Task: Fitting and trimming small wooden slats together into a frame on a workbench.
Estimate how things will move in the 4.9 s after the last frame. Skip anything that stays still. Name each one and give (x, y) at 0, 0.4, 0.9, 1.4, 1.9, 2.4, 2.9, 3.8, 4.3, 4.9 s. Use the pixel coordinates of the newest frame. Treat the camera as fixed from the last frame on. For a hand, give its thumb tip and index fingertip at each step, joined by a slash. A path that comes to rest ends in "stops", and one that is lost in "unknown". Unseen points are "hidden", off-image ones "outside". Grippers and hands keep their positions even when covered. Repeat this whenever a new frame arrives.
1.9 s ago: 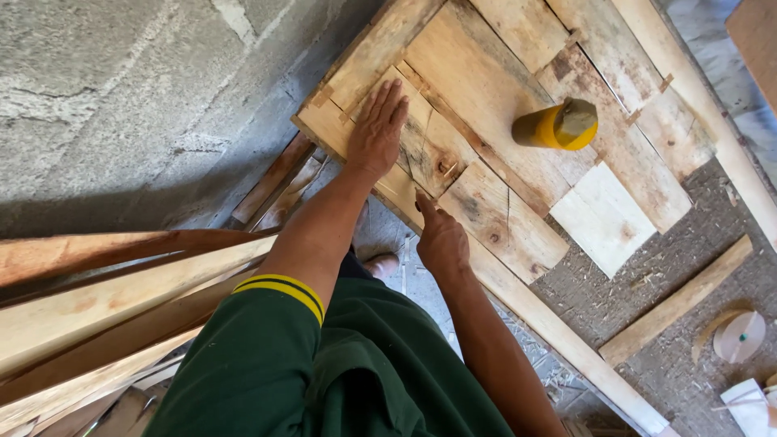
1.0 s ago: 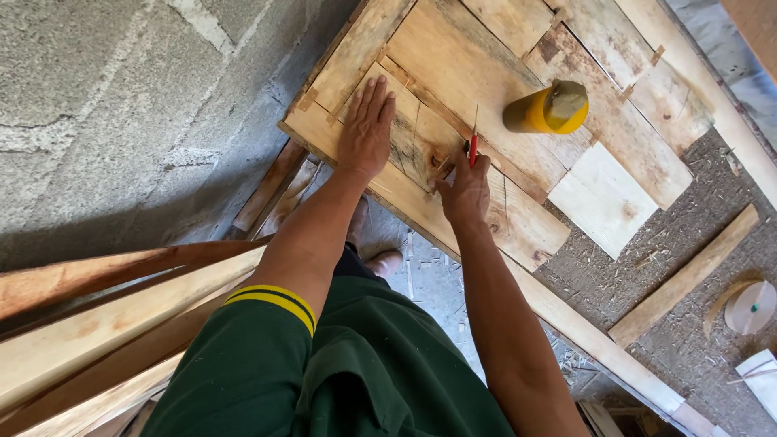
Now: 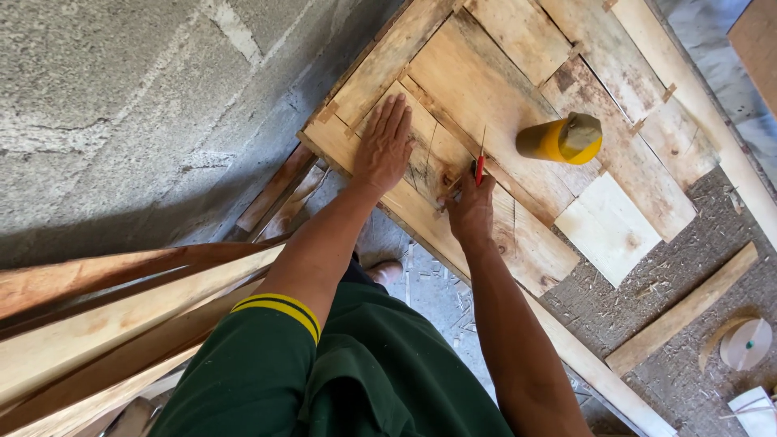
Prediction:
red utility knife: (480, 165) (485, 173) (494, 191) (491, 191) (493, 190) (495, 189) (453, 144) (521, 267) (505, 268) (494, 257)
left hand: (416, 140)/(407, 103) (416, 147)/(408, 107) (402, 136)/(399, 105) (418, 159)/(409, 109) (420, 157)/(400, 101) (417, 161)/(405, 113) (415, 157)/(396, 111) (392, 159)/(417, 109) (385, 139)/(400, 118) (373, 113)/(406, 101)
right hand: (441, 203)/(463, 174) (439, 205)/(472, 170) (449, 214)/(483, 183) (438, 216)/(481, 185) (439, 213)/(482, 184) (455, 209)/(481, 183) (452, 173)/(450, 156) (514, 271)/(524, 262) (499, 273)/(510, 265) (488, 263)/(500, 254)

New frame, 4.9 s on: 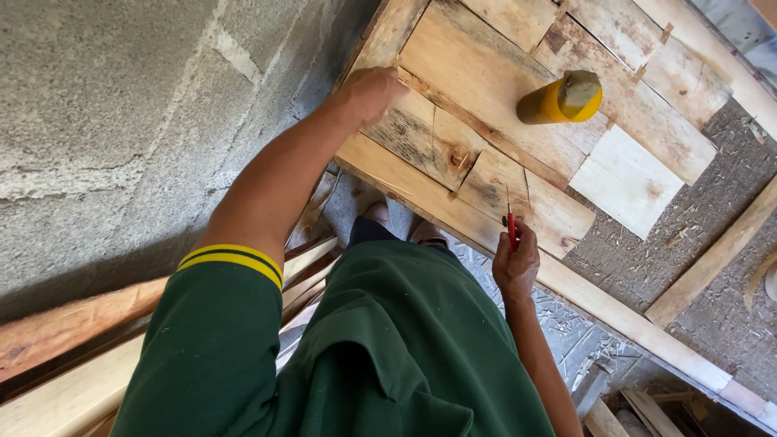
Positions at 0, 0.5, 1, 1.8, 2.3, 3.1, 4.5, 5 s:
red utility knife: (511, 227) (512, 237) (543, 271) (721, 330) (732, 321) (717, 316) (703, 312) (713, 334)
small piece of brown paper tape: hidden hidden hidden hidden hidden (696, 299) (708, 297) (658, 280)
left hand: (368, 113)/(396, 96) (394, 136)/(394, 107) (395, 139)/(392, 114) (603, 271)/(603, 256) (707, 320)/(702, 305) (696, 297)/(696, 293) (706, 295)/(716, 277) (658, 280)/(655, 275)
right hand: (506, 234)/(516, 223) (508, 243)/(516, 234) (534, 270)/(543, 265) (702, 328)/(712, 332) (719, 319)/(716, 320) (699, 306)/(702, 307) (691, 320)/(706, 315) (707, 298)/(709, 298)

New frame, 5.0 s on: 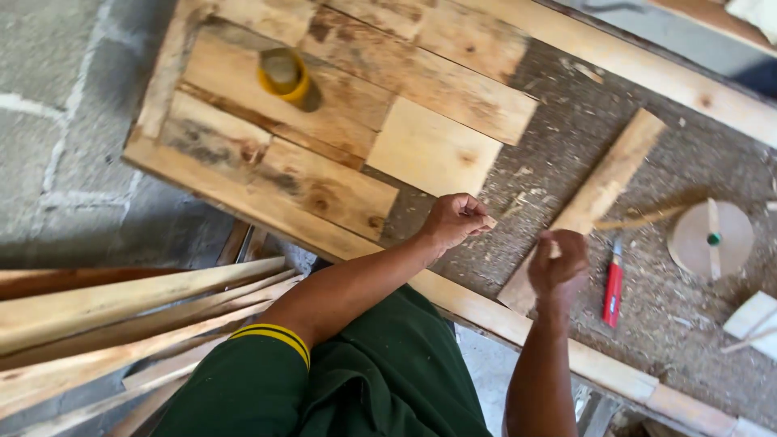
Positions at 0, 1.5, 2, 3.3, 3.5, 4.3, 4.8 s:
small piece of brown paper tape: (488, 222) (277, 79) (277, 78) (257, 75) (260, 77) stops
left hand: (487, 221)/(484, 216) (270, 78)/(262, 70) (266, 74)/(260, 67) (242, 75)/(248, 77) (249, 78)/(249, 81) (248, 78)/(247, 80) (251, 77)/(252, 83)
right hand: (545, 234)/(548, 234) (272, 76)/(280, 81) (275, 75)/(285, 82) (265, 73)/(268, 77) (268, 75)/(273, 77) (285, 78)/(289, 55) (274, 71)/(281, 53)

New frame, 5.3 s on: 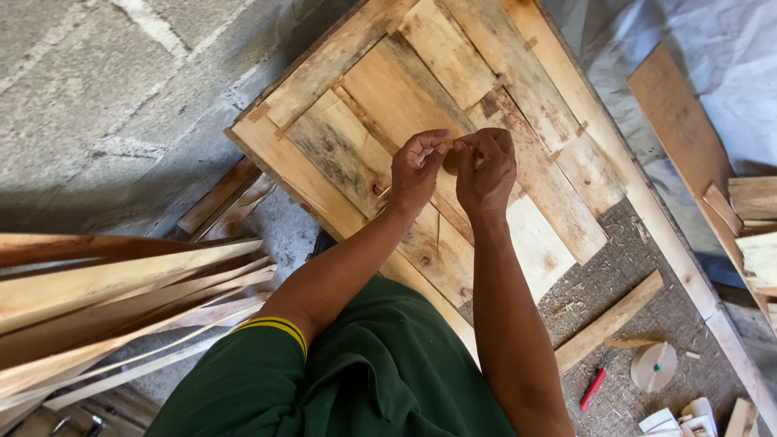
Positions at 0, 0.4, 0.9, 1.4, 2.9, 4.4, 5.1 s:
small piece of brown paper tape: (452, 143) (400, 111) (349, 87) (333, 73) (334, 89) stops
left hand: (445, 146)/(445, 137) (376, 146)/(356, 124) (368, 150)/(342, 111) (363, 142)/(338, 104) (367, 149)/(345, 110) (364, 150)/(342, 110) (336, 140)/(330, 110)
right hand: (460, 143)/(463, 144) (406, 112)/(409, 113) (344, 81)/(348, 81) (327, 78)/(334, 75) (335, 82)/(342, 80) (340, 78)/(349, 68) (349, 119)/(340, 101)

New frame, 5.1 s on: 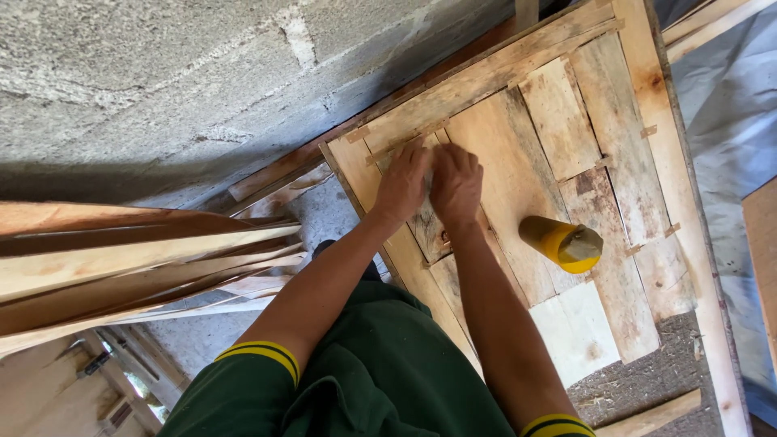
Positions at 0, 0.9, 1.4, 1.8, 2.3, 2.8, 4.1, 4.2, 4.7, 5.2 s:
left hand: (418, 179)/(425, 151) (464, 99)/(454, 57) (463, 66)/(438, 43) (474, 87)/(455, 50) (472, 102)/(452, 67) (466, 101)/(449, 63) (481, 94)/(460, 51) (479, 94)/(463, 52) (489, 97)/(467, 53) (470, 108)/(453, 65)

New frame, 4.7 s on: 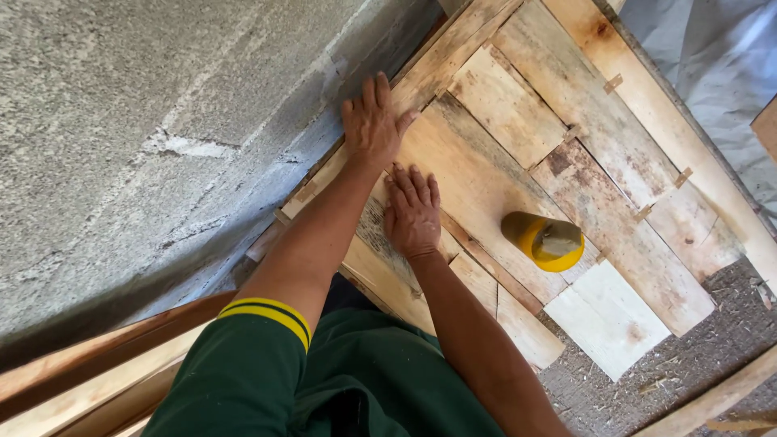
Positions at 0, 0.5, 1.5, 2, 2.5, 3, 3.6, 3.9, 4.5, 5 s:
left hand: (416, 109)/(378, 73) (403, 124)/(369, 90) (320, 205)/(288, 176) (301, 317)/(291, 296) (301, 310)/(305, 317) (379, 345)/(357, 343) (462, 358)/(466, 330) (449, 332)/(441, 304) (445, 327)/(437, 302) (444, 327)/(436, 300)
right hand: (392, 204)/(389, 176) (390, 201)/(387, 178) (387, 204)/(384, 180) (382, 211)/(391, 174) (422, 321)/(426, 300) (508, 381)/(532, 374) (540, 401)/(560, 395) (506, 376)/(509, 367) (483, 358)/(482, 355) (480, 356)/(478, 356)

